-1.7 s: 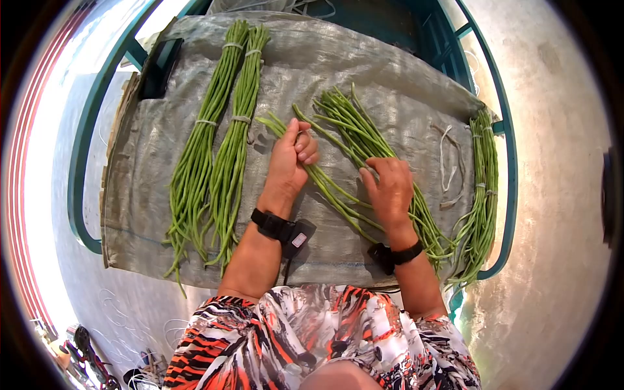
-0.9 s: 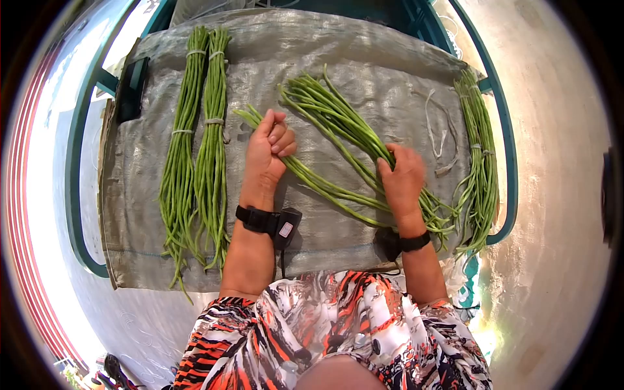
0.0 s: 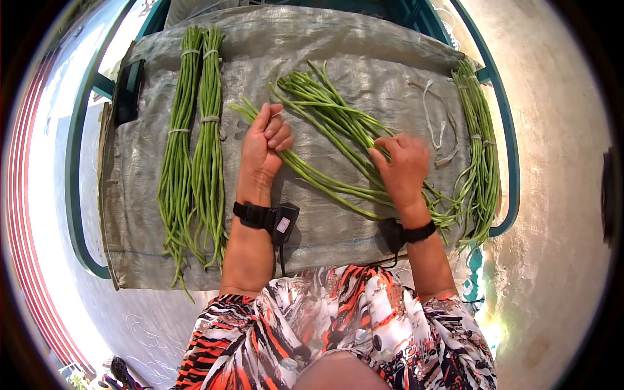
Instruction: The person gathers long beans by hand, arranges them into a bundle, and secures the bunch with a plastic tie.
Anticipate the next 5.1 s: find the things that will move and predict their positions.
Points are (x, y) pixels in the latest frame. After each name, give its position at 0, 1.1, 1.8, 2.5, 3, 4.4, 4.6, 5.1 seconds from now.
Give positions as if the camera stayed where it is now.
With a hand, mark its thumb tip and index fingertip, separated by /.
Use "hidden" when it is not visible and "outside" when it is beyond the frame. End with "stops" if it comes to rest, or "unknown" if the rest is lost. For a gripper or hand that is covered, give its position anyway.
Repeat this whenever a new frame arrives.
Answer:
gathered bunch of light green long beans: (312, 175) (312, 177) (333, 186) (323, 184) stops
bundle of pale green long beans: (487, 148) (487, 148) (490, 151) (442, 156) (442, 158) (437, 152) stops
grey plastic tie: hidden hidden hidden (439, 152) (439, 152) (434, 145) (445, 140) (438, 141)
left hand: (265, 107)/(278, 109) (265, 106)/(281, 107) (262, 103)/(279, 96) (261, 103)/(279, 98) stops
right hand: (381, 150)/(383, 138) (395, 152)/(397, 150) (489, 162)/(504, 160) (438, 177)/(451, 169) (454, 151)/(455, 164) (442, 131)/(440, 133) (457, 124)/(455, 124) (461, 131)/(457, 127)

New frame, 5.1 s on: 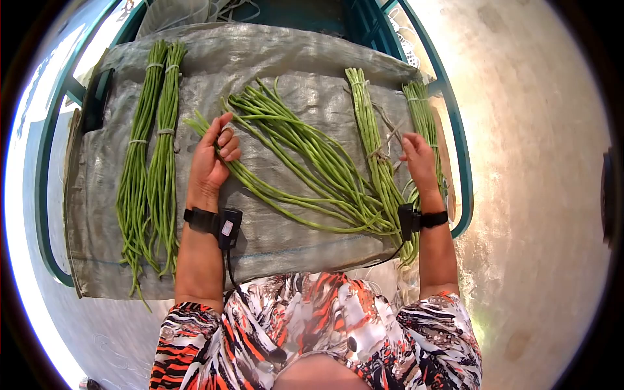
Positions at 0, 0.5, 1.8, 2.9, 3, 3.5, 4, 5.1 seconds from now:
bundle of pale green long beans: (380, 162) (380, 162) (380, 162) (374, 146) (373, 143) (375, 151) stops
grey plastic tie: (382, 150) (382, 152) (397, 138) hidden hidden hidden hidden hidden
white plastic tie: (359, 83) (359, 83) (359, 83) (350, 81) (349, 81) (354, 79) (353, 79) (342, 85)
right hand: (406, 139)/(402, 136) (393, 150)/(394, 147) (420, 119)/(420, 121) (359, 94)/(357, 82) (359, 96)/(359, 84) (375, 88)/(375, 84) (374, 90)/(373, 88) (396, 94)/(392, 95)

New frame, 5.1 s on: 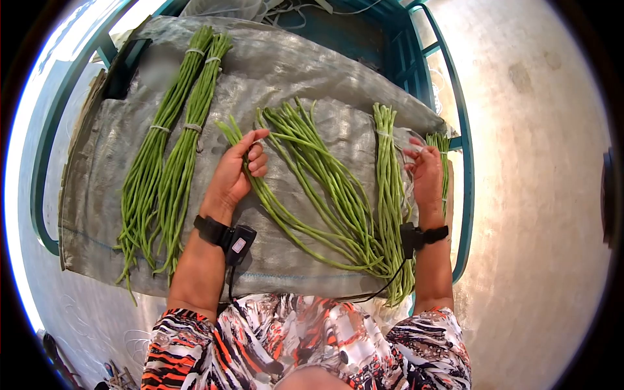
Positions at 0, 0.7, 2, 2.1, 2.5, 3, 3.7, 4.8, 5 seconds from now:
white plastic tie: (390, 137) (401, 159) hidden hidden hidden hidden hidden hidden hidden
left hand: (249, 133)/(267, 133) (249, 132)/(271, 127) (249, 131)/(266, 121) (249, 131)/(266, 119) (250, 130)/(271, 121) (253, 129)/(273, 122) (254, 132)/(278, 125) (258, 134)/(287, 131) (261, 135)/(289, 136)
right hand: (426, 150)/(422, 150) (395, 172)/(405, 166) (301, 224)/(303, 210) (305, 227)/(302, 217) (310, 226)/(303, 217) (299, 236)/(300, 226) (363, 180)/(369, 178) (294, 212)/(297, 206) (291, 216)/(293, 209)

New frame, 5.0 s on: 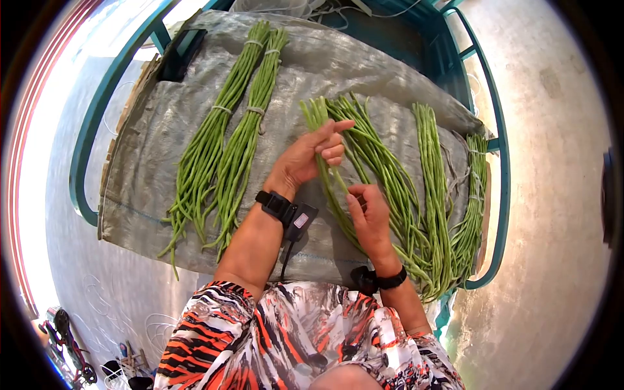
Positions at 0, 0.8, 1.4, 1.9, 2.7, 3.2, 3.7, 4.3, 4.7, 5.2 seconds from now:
gathered bunch of light green long beans: (339, 200) (351, 209) (347, 212) (344, 196) (348, 194) (358, 203) (357, 209) (353, 205) (349, 196) (347, 180)
left hand: (327, 120)/(352, 124) (312, 114)/(327, 110) (318, 116)/(336, 114) (325, 119)/(342, 117) (326, 120)/(339, 119) (320, 119)/(320, 124) (320, 116)/(331, 114) (314, 116)/(331, 114) (321, 115)/(337, 114) (323, 114)/(336, 111)
right hand: (350, 198)/(353, 192) (436, 192)/(442, 186) (444, 166)/(445, 167) (359, 198)/(359, 192) (361, 211)/(366, 200) (446, 263)/(449, 252) (449, 236)/(455, 225) (442, 168)/(442, 170) (414, 166)/(419, 161) (348, 179)/(353, 171)

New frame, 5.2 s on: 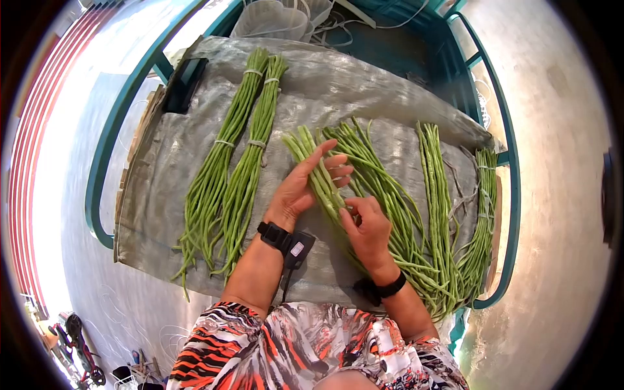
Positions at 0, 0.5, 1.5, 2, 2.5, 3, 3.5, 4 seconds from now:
gathered bunch of light green long beans: (343, 213) (363, 227) (351, 225) (343, 221) (343, 220) (343, 218) (342, 218) (351, 220)
left hand: (318, 148)/(333, 143) (305, 144)/(313, 155) (306, 148)/(318, 149) (311, 147)/(325, 142) (313, 147)/(329, 142) (309, 146)/(320, 151) (309, 147)/(323, 158) (313, 146)/(315, 160)
right hand: (345, 211)/(350, 204) (403, 244)/(404, 241) (423, 186)/(432, 182) (396, 193)/(400, 192) (347, 204)/(353, 202) (350, 196)/(356, 195) (336, 196)/(343, 193) (337, 203)/(345, 192)

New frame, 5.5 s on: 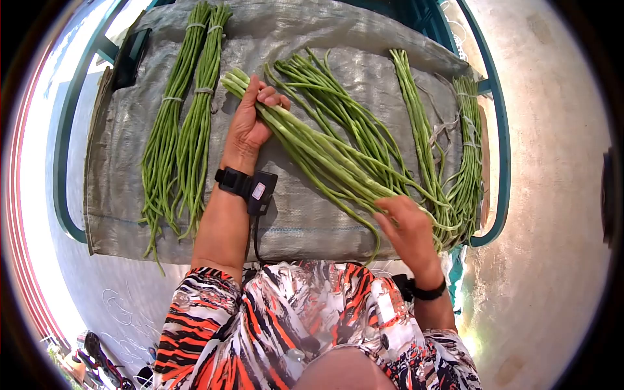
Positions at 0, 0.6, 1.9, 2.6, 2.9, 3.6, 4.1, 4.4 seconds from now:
gathered bunch of light green long beans: (336, 164) (324, 157) (323, 171) (323, 158) (328, 152) (330, 153) (326, 162) (329, 164)
left hand: (252, 78)/(260, 88) (253, 75)/(262, 86) (253, 84)/(255, 91) (237, 76)/(254, 78) (263, 79)/(275, 77) (270, 82)/(281, 80) (266, 78)/(280, 81) (264, 78)/(272, 88)
right hand: (381, 220)/(382, 202) (317, 176)/(322, 168) (375, 114)/(379, 108) (342, 190)/(350, 172) (355, 180)/(348, 180) (359, 169)/(346, 176) (354, 212)/(359, 183) (397, 219)/(396, 200)

